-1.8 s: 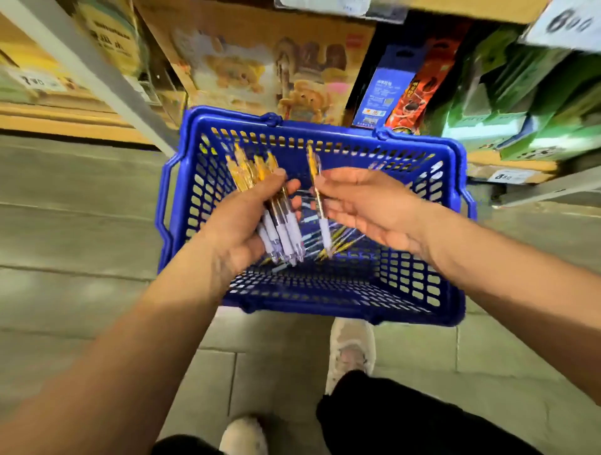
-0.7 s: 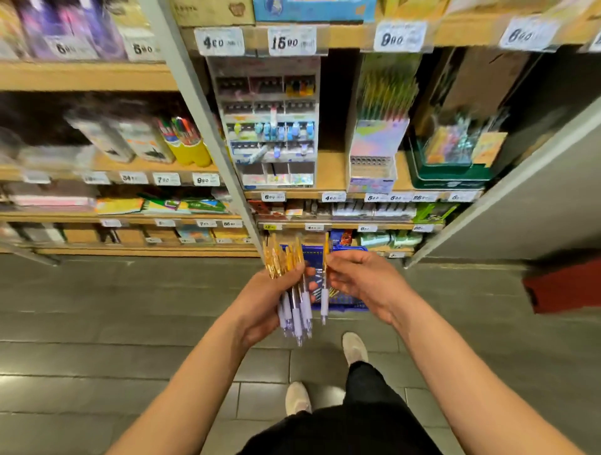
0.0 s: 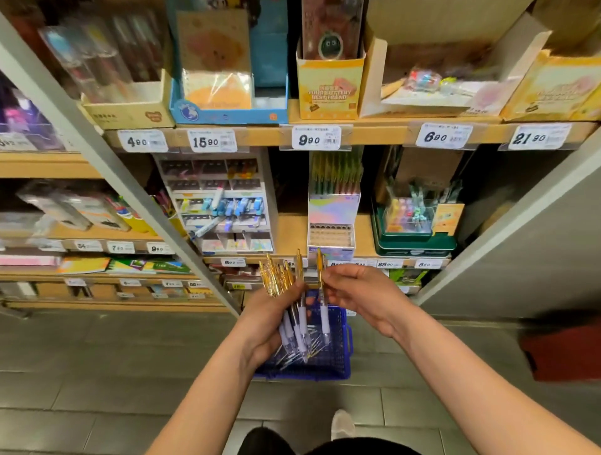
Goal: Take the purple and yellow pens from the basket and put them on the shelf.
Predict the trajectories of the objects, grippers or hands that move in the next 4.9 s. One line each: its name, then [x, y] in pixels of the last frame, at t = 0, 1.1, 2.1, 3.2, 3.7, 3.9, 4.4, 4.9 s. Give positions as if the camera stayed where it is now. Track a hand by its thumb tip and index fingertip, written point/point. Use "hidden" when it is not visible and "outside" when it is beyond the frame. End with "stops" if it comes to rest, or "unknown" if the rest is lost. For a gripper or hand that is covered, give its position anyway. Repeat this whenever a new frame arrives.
bunch of purple and yellow pens: [286, 305] [287, 253] [295, 255] [296, 257] [296, 255] [294, 255] stops
purple and yellow pen: [323, 296] [326, 203] [310, 219] [310, 219] [310, 219] [310, 219] [310, 219] hidden
purple and yellow pen: hidden hidden [305, 250] [315, 221] [315, 219] [315, 219] hidden hidden
purple and yellow pen: hidden hidden hidden hidden [306, 252] [305, 252] [320, 211] [314, 222]
left hand: [302, 284]/[306, 285] [299, 243]/[302, 242] [307, 242]/[312, 241] [305, 243]/[308, 245] [304, 239]/[310, 242] [302, 237]/[310, 242] [301, 244]/[306, 243] [299, 244]/[304, 248]
right hand: [321, 276]/[319, 274] [330, 203]/[330, 203] [300, 233]/[305, 239] [318, 216]/[319, 219] [310, 233]/[308, 237] [307, 235]/[305, 235] [324, 208]/[326, 206] [313, 221]/[315, 220]

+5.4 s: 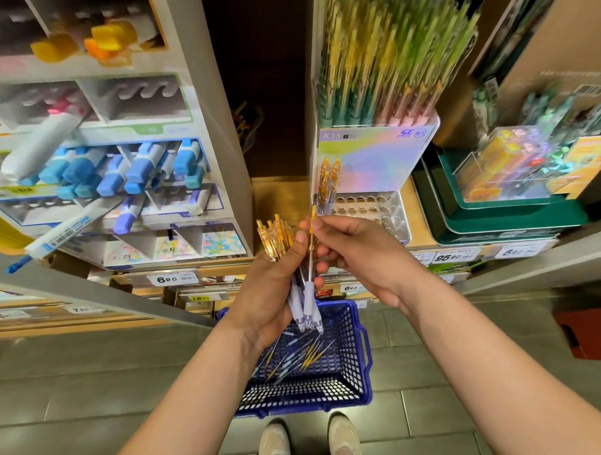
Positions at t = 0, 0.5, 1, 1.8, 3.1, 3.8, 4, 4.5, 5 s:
purple and yellow pen: [311, 261] [344, 206] [343, 186] hidden hidden hidden hidden hidden hidden
purple and yellow pen: hidden hidden [311, 267] [316, 261] [326, 206] hidden hidden hidden hidden
purple and yellow pen: hidden hidden hidden hidden hidden [315, 240] [338, 215] [350, 191] [335, 208]
left hand: [305, 236]/[321, 243] [308, 245]/[318, 238] [310, 245]/[316, 243] [312, 236]/[326, 241] [303, 243]/[315, 237] [300, 235]/[322, 237] [294, 234]/[318, 231] [305, 249]/[316, 241] [306, 253]/[316, 247]
right hand: [312, 225]/[301, 228] [364, 186]/[362, 177] [354, 175]/[355, 167] [319, 234]/[320, 230] [327, 207]/[329, 205] [321, 226]/[315, 225] [350, 204]/[349, 203] [359, 186]/[359, 183] [336, 212]/[347, 222]

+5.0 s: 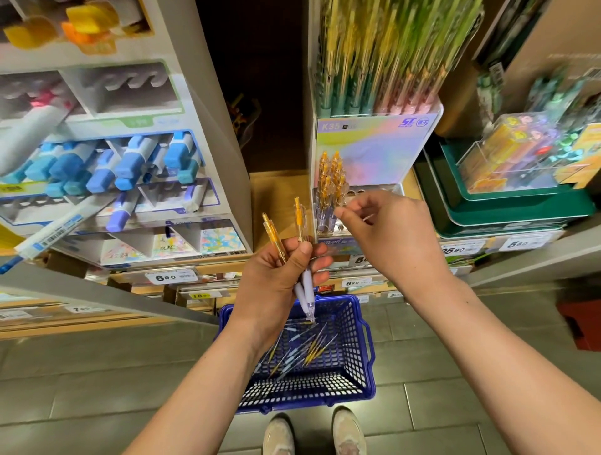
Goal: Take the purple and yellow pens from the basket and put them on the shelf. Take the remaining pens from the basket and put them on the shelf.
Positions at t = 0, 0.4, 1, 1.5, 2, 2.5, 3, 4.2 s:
purple and yellow pen: [304, 255] [326, 239] [338, 198] [327, 206] hidden hidden hidden hidden
purple and yellow pen: [285, 263] [291, 276] [294, 267] [297, 258] [319, 250] [357, 194] [340, 210] hidden
left hand: [306, 249]/[316, 242] [303, 246]/[327, 250] [291, 251]/[309, 252] [290, 249]/[310, 242] [319, 258]/[324, 248] [296, 257]/[306, 255] [296, 257]/[304, 253] [261, 356]/[268, 356]
right hand: [336, 206]/[347, 216] [328, 222]/[328, 219] [341, 197]/[346, 193] [326, 213]/[332, 224] [317, 246]/[316, 245] [353, 198]/[363, 191] [338, 222]/[343, 216] [302, 358]/[300, 350]

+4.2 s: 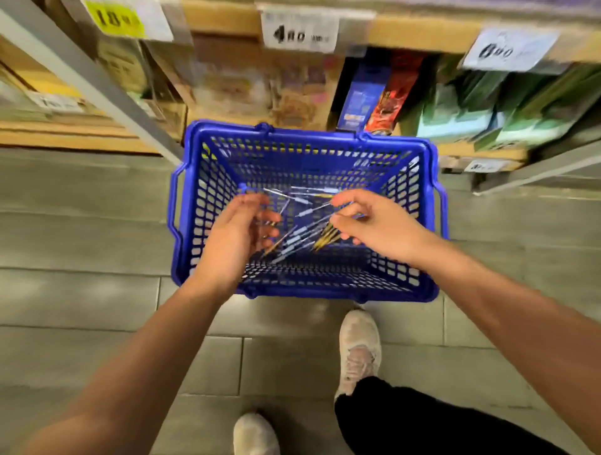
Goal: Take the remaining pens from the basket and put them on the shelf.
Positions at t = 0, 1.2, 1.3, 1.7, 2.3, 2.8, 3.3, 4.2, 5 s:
light blue pen: hidden [286, 220] [275, 230] [259, 231] [253, 232] hidden hidden hidden hidden
light blue pen: hidden [305, 243] [305, 243] [303, 238] [268, 237] hidden hidden hidden hidden
light blue pen: hidden [300, 247] [300, 247] [300, 247] [300, 247] [299, 246] [278, 238] hidden hidden
light blue pen: hidden [258, 242] [258, 242] [258, 242] [258, 242] [258, 242] [258, 242] [256, 236] [259, 229]
left hand: [254, 201]/[268, 202] [279, 217]/[282, 218] [287, 221]/[290, 219] [274, 216]/[274, 219] [267, 217]/[273, 220] [259, 210]/[258, 217] [253, 211]/[260, 215] [251, 215]/[247, 218] [263, 206]/[272, 214]
right hand: [331, 219]/[330, 206] [294, 214]/[292, 211] [285, 215]/[282, 212] [321, 230]/[319, 227] [270, 213]/[276, 215] [315, 232]/[315, 231] [282, 221]/[283, 222] [275, 221]/[269, 219] [259, 200]/[265, 210]

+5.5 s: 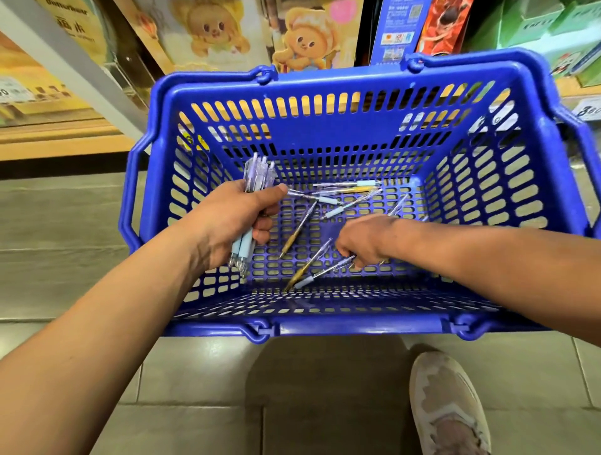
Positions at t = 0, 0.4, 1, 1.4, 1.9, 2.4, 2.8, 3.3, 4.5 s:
light blue pen: [324, 272] [322, 272] [304, 264] [268, 238] hidden hidden hidden hidden hidden
light blue pen: [351, 204] [351, 204] [351, 204] [351, 204] [351, 213] [331, 209] [278, 225] hidden hidden
light blue pen: [315, 197] [315, 197] [315, 197] [315, 197] [315, 197] [315, 197] [315, 197] [305, 195] [272, 189]
left hand: [286, 192]/[274, 198] [276, 202]/[279, 206] [275, 202]/[277, 206] [276, 196]/[284, 205] [277, 196]/[270, 204] [269, 194]/[269, 199] [269, 193]/[280, 199] [272, 204]/[266, 205] [265, 184]/[271, 197]
right hand: [357, 264]/[353, 253] [352, 256]/[349, 253] [317, 245]/[319, 243] [276, 193]/[275, 196] [379, 204]/[378, 200] [336, 196]/[338, 197] [269, 181]/[273, 185] [317, 197]/[321, 199] [280, 224]/[281, 219]

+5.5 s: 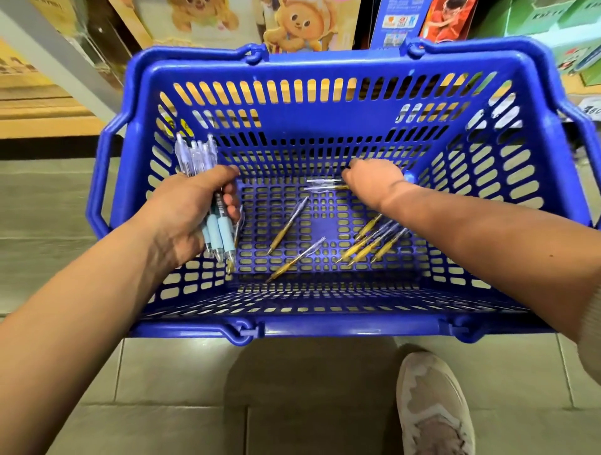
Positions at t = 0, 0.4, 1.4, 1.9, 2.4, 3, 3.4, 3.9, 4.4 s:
bunch of light blue pens: [208, 199] [221, 196] [279, 219] hidden hidden hidden hidden hidden hidden
left hand: [240, 172]/[230, 182] [251, 171]/[247, 180] [304, 190]/[317, 194] unknown
right hand: [370, 178]/[355, 174] [369, 178]/[352, 172] [321, 180]/[314, 190] outside unknown

